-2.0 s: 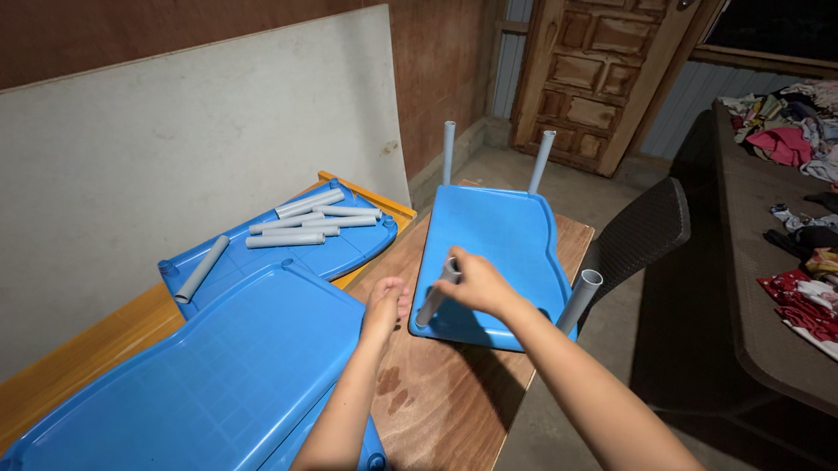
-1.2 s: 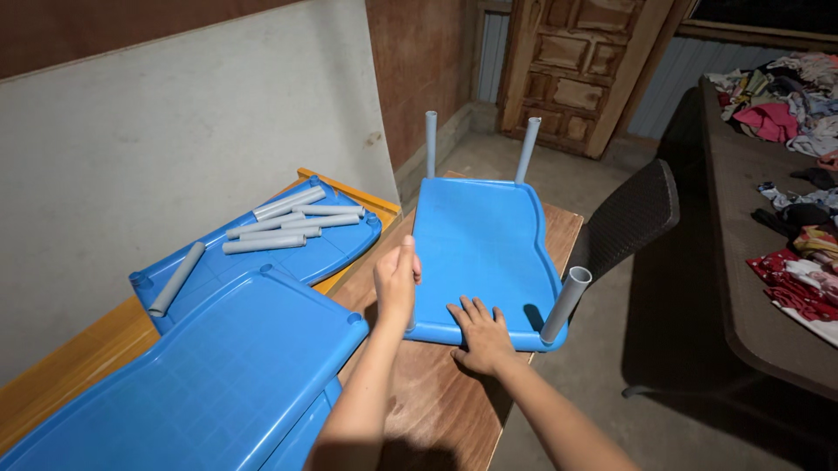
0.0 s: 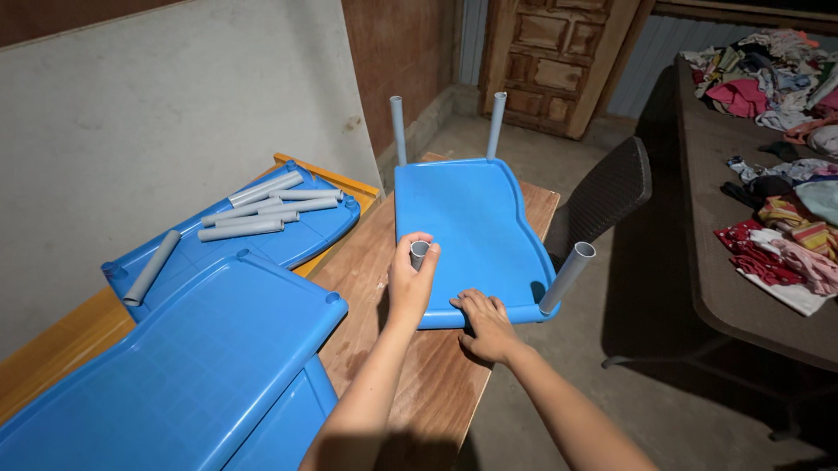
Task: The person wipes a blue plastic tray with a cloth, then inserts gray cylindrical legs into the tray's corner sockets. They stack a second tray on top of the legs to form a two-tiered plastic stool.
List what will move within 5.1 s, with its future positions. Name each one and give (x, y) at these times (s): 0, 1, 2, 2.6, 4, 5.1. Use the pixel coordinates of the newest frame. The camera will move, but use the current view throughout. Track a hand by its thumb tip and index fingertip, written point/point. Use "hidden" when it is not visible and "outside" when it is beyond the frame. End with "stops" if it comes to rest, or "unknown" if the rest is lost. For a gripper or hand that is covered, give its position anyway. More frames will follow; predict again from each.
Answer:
left hand: (436, 247)/(430, 243) (436, 244)/(418, 245) (440, 236)/(431, 250) (437, 248)/(426, 246) (444, 258)/(430, 263) (448, 254)/(437, 258)

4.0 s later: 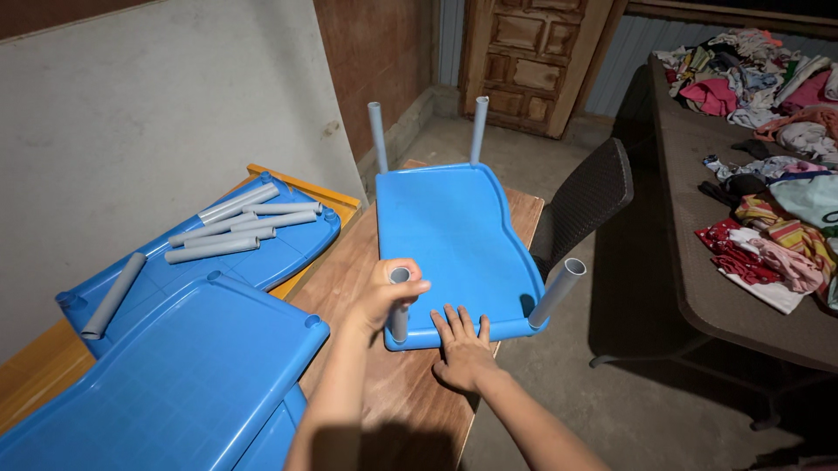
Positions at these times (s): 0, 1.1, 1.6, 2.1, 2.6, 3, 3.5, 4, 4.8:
gray cylindrical leg: (399, 306) (401, 314) (351, 300) (315, 296) (241, 380) stops
blue plastic tray with gray legs: (453, 251) (453, 251) (442, 252) (447, 256) (425, 277) (428, 292) (424, 303) (409, 334) (429, 427)
blue plastic tray: (160, 389) (160, 389) (160, 389) (160, 389) (160, 389) (160, 389) outside outside (318, 202)
left hand: (428, 280)/(413, 286) (432, 275)/(420, 279) (379, 266)/(371, 268) (337, 247)/(332, 244) (273, 302)/(232, 271) outside outside outside (171, 288)/(186, 258)
right hand: (438, 365)/(436, 311) (440, 369)/(436, 313) (500, 366)/(511, 340) (484, 334)/(496, 325) (450, 370)/(471, 353) (451, 372)/(474, 356) (439, 365)/(457, 350) (425, 404)/(427, 374) (572, 210)/(532, 195)

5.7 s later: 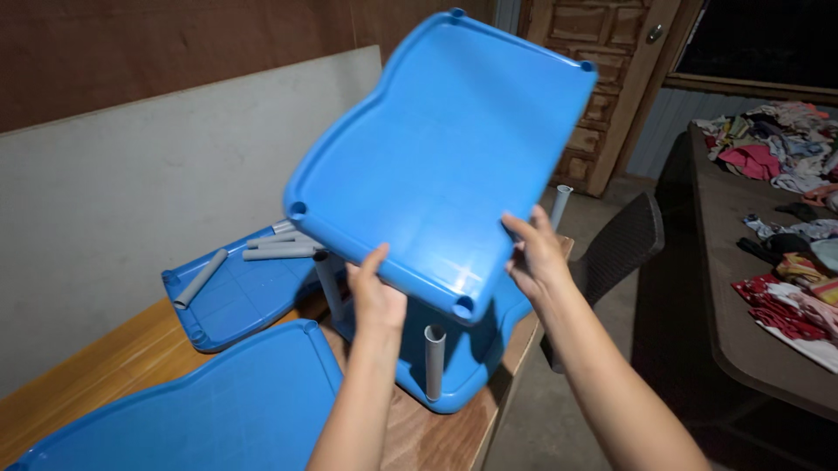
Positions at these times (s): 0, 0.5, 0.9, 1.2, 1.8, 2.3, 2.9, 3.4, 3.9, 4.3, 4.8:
blue plastic tray: (445, 160) (467, 133) (399, 107) (369, 116) (399, 148) (447, 217) (477, 227) (484, 234) (480, 246) (480, 248) (464, 241)
left hand: (379, 247)/(360, 226) (314, 228)/(359, 214) (432, 201)/(394, 175) (455, 192)/(404, 176) (277, 250)/(309, 207) (361, 272)/(375, 264) (425, 312)/(431, 301) (436, 330)/(441, 313) (440, 339)/(446, 325) stops
right hand: (511, 213)/(512, 200) (568, 187)/(552, 142) (583, 210)/(578, 219) (562, 214)/(507, 243) (602, 190)/(594, 187) (573, 202)/(572, 200) (582, 202)/(588, 205) (583, 222)/(584, 217) (538, 227)/(549, 200) (424, 317)/(437, 296) (432, 325)/(441, 306)

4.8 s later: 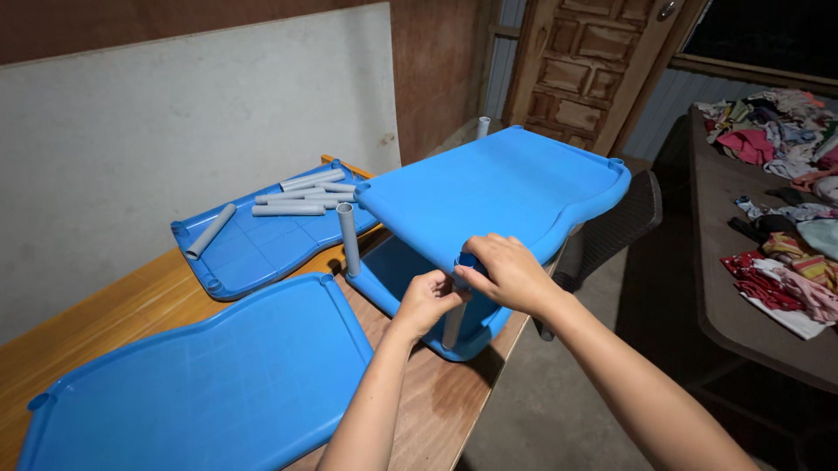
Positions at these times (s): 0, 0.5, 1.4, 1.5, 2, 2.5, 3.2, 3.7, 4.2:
gray cylindrical leg: (350, 239) (350, 239) (350, 239) (350, 239) (350, 239) (350, 239) (392, 258) (390, 285) (424, 303)
blue plastic tray with gray legs: (439, 281) (439, 281) (439, 281) (439, 281) (439, 281) (439, 281) (463, 277) (467, 279) (470, 276)
blue plastic tray: (495, 196) (493, 188) (491, 189) (490, 193) (496, 190) (500, 191) (529, 193) (511, 194) (500, 185)
left hand: (465, 295)/(469, 279) (444, 285)/(453, 269) (454, 264)/(464, 260) (452, 264)/(465, 261) (457, 246)/(444, 248) (474, 253)/(472, 257) (387, 228)/(378, 216) (396, 254)/(393, 247) (407, 256)/(407, 251)
right hand: (461, 273)/(469, 257) (464, 280)/(474, 263) (486, 275)/(483, 260) (519, 281)/(524, 262) (442, 291)/(446, 279) (436, 295)/(436, 288) (509, 298)/(516, 303) (528, 296)/(528, 287) (548, 290)/(570, 279)

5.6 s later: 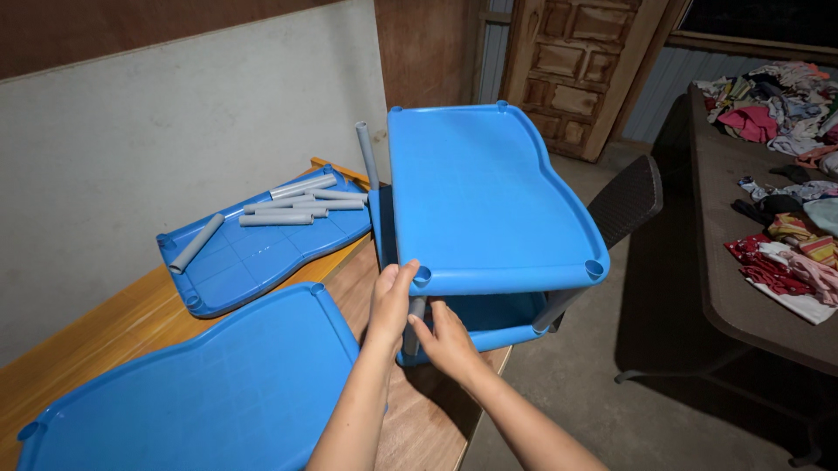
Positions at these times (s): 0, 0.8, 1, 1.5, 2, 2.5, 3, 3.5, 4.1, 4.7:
gray cylindrical leg: (415, 326) (419, 322) (414, 326) (443, 316) (471, 310) (486, 310) (527, 280) (581, 272) (585, 266) (574, 211)
blue plastic tray with gray legs: (469, 305) (469, 305) (469, 305) (471, 293) (468, 277) (446, 275) (437, 245) (450, 265) (448, 266) (435, 269)
blue plastic tray: (487, 196) (483, 202) (476, 200) (480, 192) (482, 189) (487, 191) (471, 147) (451, 172) (455, 185) (437, 182)
left hand: (414, 264)/(416, 278) (459, 239)/(460, 211) (454, 240)/(455, 213) (434, 241)/(410, 213) (514, 197)/(507, 146) (402, 219)/(387, 215) (292, 185)/(262, 195) (282, 205)/(286, 206) (318, 198)/(314, 204) (331, 235)/(333, 235)
right hand: (411, 321)/(422, 293) (400, 310)/(404, 319) (396, 315)/(398, 315) (425, 285)/(434, 280) (443, 287)/(450, 273) (467, 289)/(471, 295) (536, 287)/(540, 277) (566, 254)/(569, 255) (580, 239)/(580, 231) (491, 250)/(497, 230)

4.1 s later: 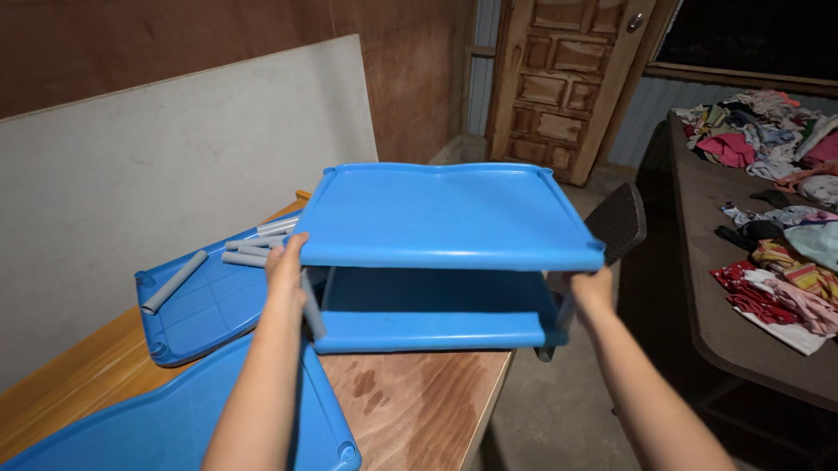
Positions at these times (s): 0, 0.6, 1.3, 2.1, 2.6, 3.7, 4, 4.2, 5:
gray cylindrical leg: (568, 307) (546, 264) (546, 264) (546, 264) (546, 264) (546, 264) (546, 264) (558, 236) hidden
blue plastic tray with gray legs: (435, 301) (419, 307) (446, 306) (446, 306) (446, 306) (446, 306) (446, 306) (459, 296) (428, 335)
blue plastic tray: (443, 216) (422, 216) (452, 216) (454, 218) (456, 221) (456, 221) (456, 221) (469, 215) (445, 228)
left hand: (304, 232)/(301, 237) (316, 270)/(319, 269) (373, 268)/(387, 279) (375, 279)/(391, 294) (348, 215)/(299, 183) (471, 263)/(470, 226) (476, 274)/(480, 242) (470, 277)/(470, 239) (358, 234)/(331, 206)
right hand: (571, 267)/(570, 258) (481, 280)/(486, 259) (370, 332)/(383, 318) (370, 327)/(380, 320) (368, 325)/(379, 319) (423, 318)/(426, 315) (425, 317)/(437, 298) (447, 306)/(449, 297) (453, 324)/(457, 330)

